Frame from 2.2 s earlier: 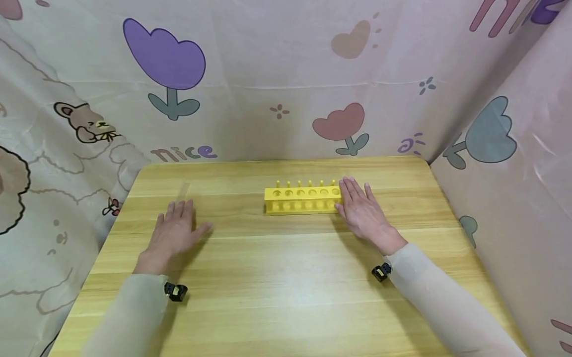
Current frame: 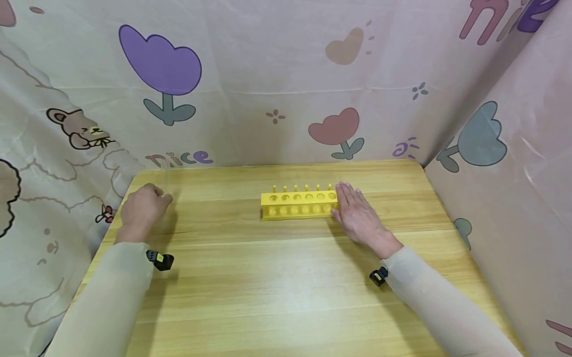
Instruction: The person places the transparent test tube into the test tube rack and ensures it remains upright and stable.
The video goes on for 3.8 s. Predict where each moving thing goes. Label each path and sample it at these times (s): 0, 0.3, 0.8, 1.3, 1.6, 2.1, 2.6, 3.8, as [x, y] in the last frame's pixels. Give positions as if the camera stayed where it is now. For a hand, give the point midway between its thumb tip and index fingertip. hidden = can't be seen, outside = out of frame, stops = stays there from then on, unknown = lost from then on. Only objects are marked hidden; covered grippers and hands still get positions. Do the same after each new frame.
transparent test tube: [164, 187] [165, 182] [178, 183] [208, 175] [236, 166] [268, 166] [273, 174] [272, 188]
left hand: [155, 197] [164, 187] [179, 189] [208, 183] [232, 176] [263, 175] [268, 182] [267, 193]

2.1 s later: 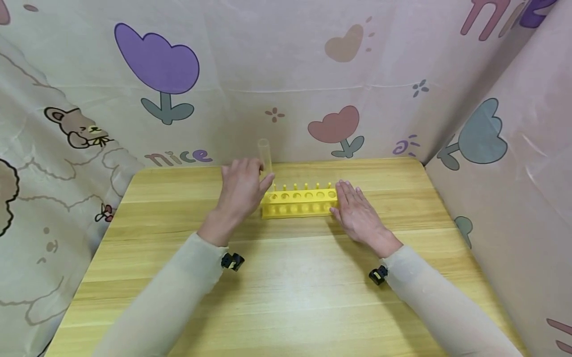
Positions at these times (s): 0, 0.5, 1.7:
transparent test tube: [266, 166] [271, 174] [271, 187]
left hand: [262, 174] [267, 181] [266, 192]

